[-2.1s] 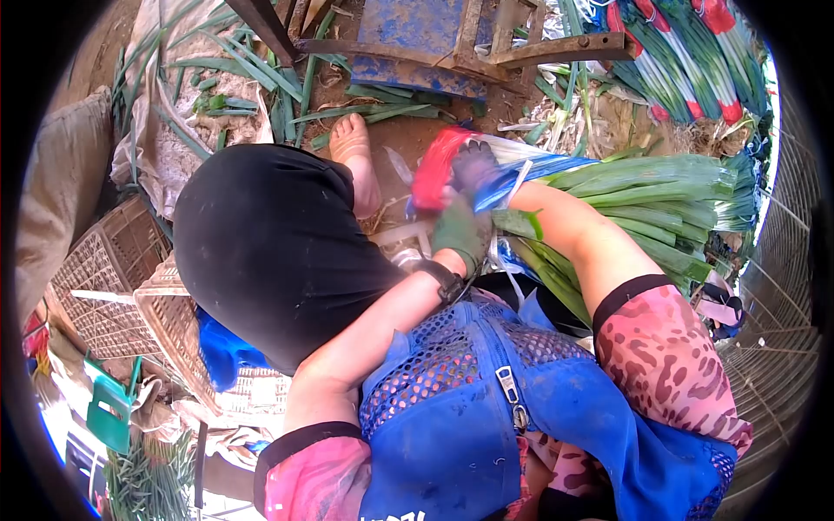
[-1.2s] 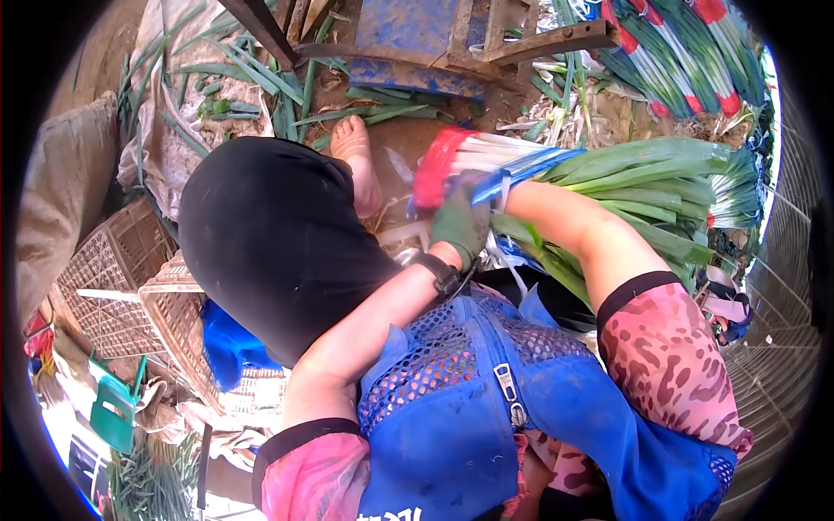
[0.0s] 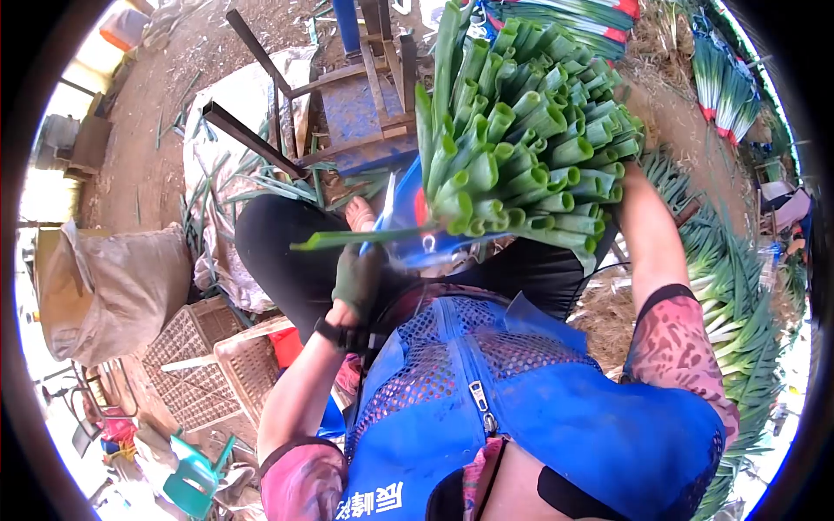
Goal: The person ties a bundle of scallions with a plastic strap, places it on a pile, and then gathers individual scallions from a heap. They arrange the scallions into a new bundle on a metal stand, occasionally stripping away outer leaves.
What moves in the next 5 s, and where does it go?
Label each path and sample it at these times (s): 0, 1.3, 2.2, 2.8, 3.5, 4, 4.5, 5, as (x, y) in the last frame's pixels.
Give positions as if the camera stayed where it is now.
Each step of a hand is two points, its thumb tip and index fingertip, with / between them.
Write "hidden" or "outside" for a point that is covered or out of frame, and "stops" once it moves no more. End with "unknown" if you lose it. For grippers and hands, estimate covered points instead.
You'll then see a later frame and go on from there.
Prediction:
scallion bundle in blue and red mesh bag: (515, 143) (456, 137) (460, 125) (454, 115) (474, 164) (657, 192) (569, 174) (540, 171)
white plastic strap: (388, 202) hidden (290, 265) (405, 261) hidden hidden hidden hidden
left hand: (379, 247)/(383, 241) (312, 150)/(321, 136) (144, 361)/(160, 300) (363, 229)/(395, 213) unknown
right hand: (582, 127)/(588, 134) (572, 86)/(570, 92) (559, 67)/(558, 75) (545, 80)/(549, 86) (447, 23)/outside unknown

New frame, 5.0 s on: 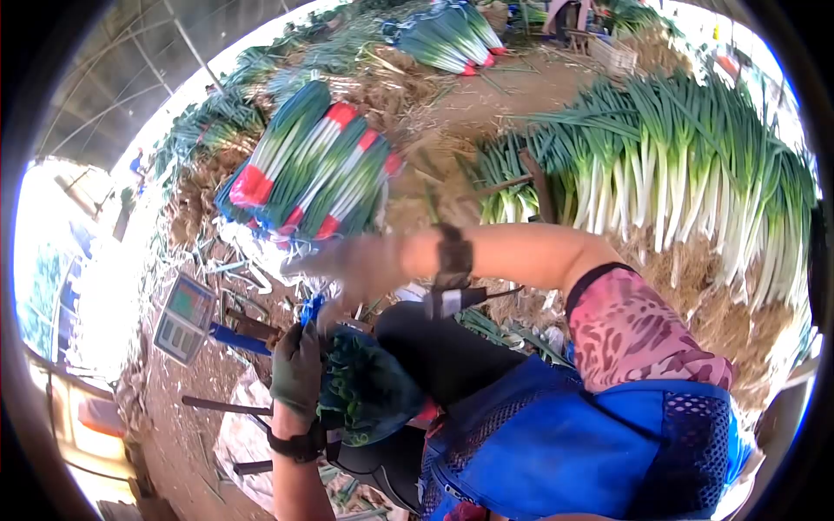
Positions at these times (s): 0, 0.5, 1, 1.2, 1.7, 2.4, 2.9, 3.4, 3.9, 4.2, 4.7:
scallion bundle in blue and red mesh bag: (367, 384) (359, 380) (321, 393) (335, 399) (343, 399) (328, 406) (320, 391) (320, 392) (328, 395) (327, 395) (326, 406)
white plastic strap: hidden hidden (341, 420) (323, 377) (314, 386) (301, 400) (284, 375) (284, 370) (313, 371) (309, 365) (284, 331)
left hand: (306, 324)/(320, 333) (334, 410)/(318, 387) (306, 406)/(317, 408) (309, 419)/(306, 422) (292, 407)/(292, 400) (306, 417)/(294, 389) (308, 394)/(286, 376) (313, 393)/(291, 372) (303, 399)/(293, 372) (312, 398)/(288, 373) (322, 339)/(308, 323)
right hand: (327, 310)/(306, 260) (310, 419)/(314, 401) (371, 398)/(377, 398) (328, 349)/(327, 344) (271, 408)/(267, 400) (320, 397)/(312, 385) (314, 378)/(313, 368) (316, 376)/(311, 366) (309, 354)/(313, 359) (321, 362)/(321, 353) (250, 300)/(237, 251)

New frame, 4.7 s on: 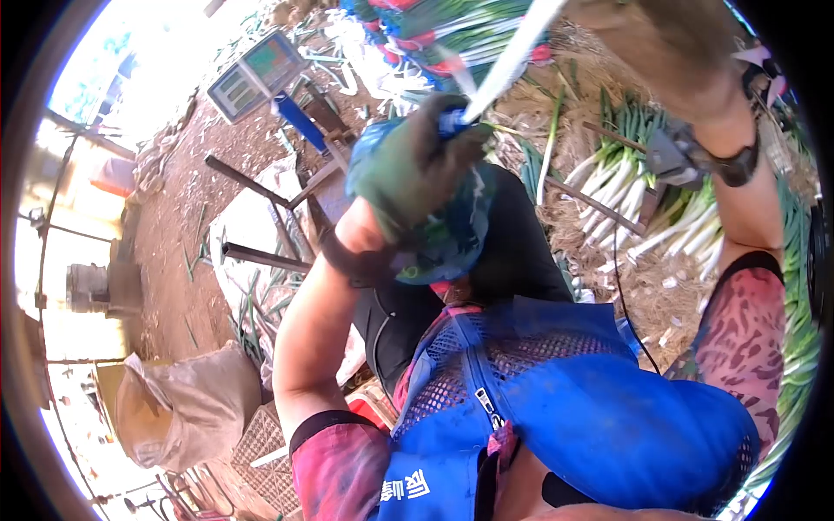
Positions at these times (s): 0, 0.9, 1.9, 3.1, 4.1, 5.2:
scallion bundle in blue and red mesh bag: (437, 208) (362, 282) (418, 273) (408, 275) (425, 244) (509, 82)
white plastic strap: (511, 63) (207, 372) (371, 334) hidden hidden (465, 109)
left hand: (460, 132)/(447, 108) (213, 415)/(223, 416) (358, 370)/(314, 309) (369, 263)/(354, 222) (255, 352)/(248, 332) (457, 79)/(451, 83)
right hand: outside (460, 209)/(437, 217) (497, 264)/(474, 212) (428, 208)/(433, 192) (581, 212)/(587, 196) (542, 72)/(539, 77)

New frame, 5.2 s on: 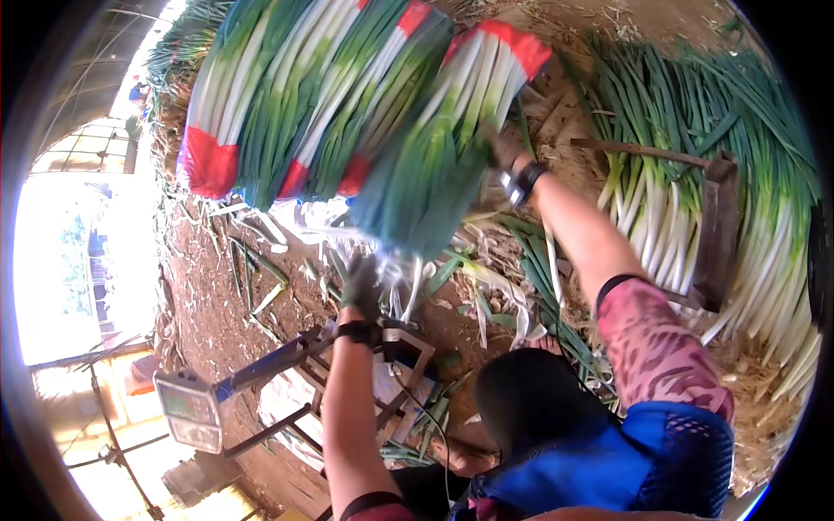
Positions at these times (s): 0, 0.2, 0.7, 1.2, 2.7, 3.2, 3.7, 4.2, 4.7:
scallion bundle in blue and red mesh bag: (443, 143) (451, 143) (445, 160) (450, 148) (462, 164) stops
rusty metal end plate with two long arms: (714, 234) (714, 234) (714, 234) (714, 234) (716, 236) (658, 280) (492, 243) (484, 255) (486, 258)
left hand: (371, 257)/(369, 251) (421, 257)/(417, 249) (519, 364)/(526, 334) (516, 406)/(520, 366) outside outside (320, 509)/(317, 503) (325, 504)/(321, 501) (327, 503)/(322, 500)
right hand: (483, 125)/(481, 126) (469, 170)/(477, 173) (479, 186)/(469, 205) (476, 186)/(494, 164) (714, 235)/(718, 239) (685, 295)/(689, 271) (523, 266)/(543, 232) (509, 275)/(510, 236) (510, 279)/(511, 242)

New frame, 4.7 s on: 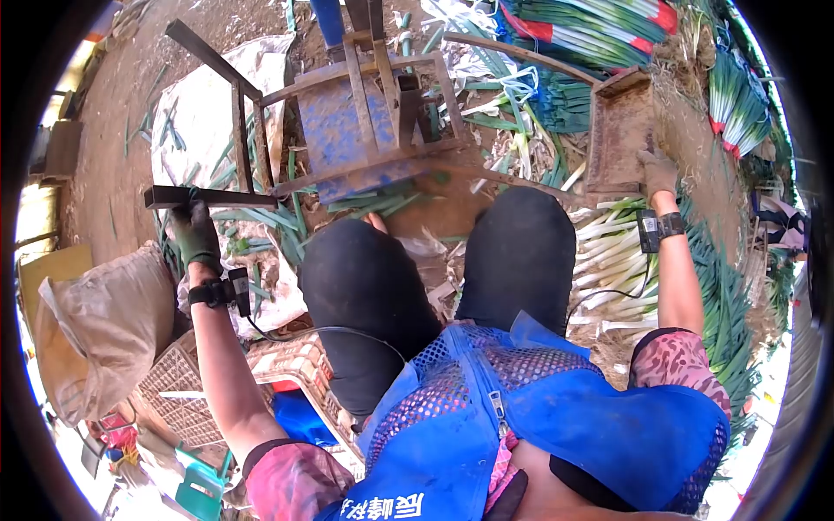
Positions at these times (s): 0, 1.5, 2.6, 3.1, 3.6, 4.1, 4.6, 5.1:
rusty metal end plate with two long arms: (622, 134) (567, 67) (511, 52) (510, 61) stops
bunch of loose scallions with roots: hidden hidden hidden hidden (677, 367) (677, 367) (673, 355) (668, 346)
left hand: (194, 197)/(190, 189) (192, 202)/(183, 192) (198, 202)/(187, 193) (194, 192)/(188, 184) (304, 158)/(303, 130) (688, 326)/(688, 328) (664, 347)/(655, 351) (670, 354)/(663, 363)
right hand: (639, 150)/(642, 143) (591, 71)/(589, 70) (536, 57)/(540, 54) (577, 240)/(575, 235) (614, 392)/(622, 385) (685, 398)/(675, 414) (679, 378)/(686, 393) (680, 349)/(678, 365)

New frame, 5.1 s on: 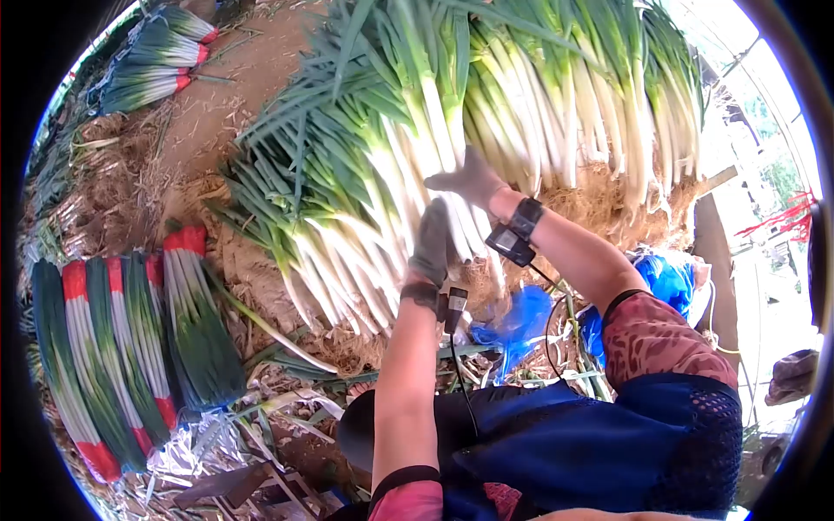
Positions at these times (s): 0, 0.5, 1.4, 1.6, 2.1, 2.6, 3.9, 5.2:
bunch of loose scallions with roots: (440, 130) (433, 134) (438, 224) (423, 233) (338, 373) (363, 405) (376, 402) outside
left hand: (445, 201)/(463, 202) (448, 202)/(442, 203) (488, 331)/(501, 313) (512, 370)/(529, 351) (377, 463)/(391, 449) (397, 474)/(405, 462) (432, 486)/(436, 471) unknown
right hand: (433, 183)/(463, 152) (425, 182)/(466, 140) (513, 319)/(483, 300) (483, 340)/(463, 315) (401, 463)/(396, 451) (371, 461)/(380, 438) (397, 430)/(399, 428) unknown

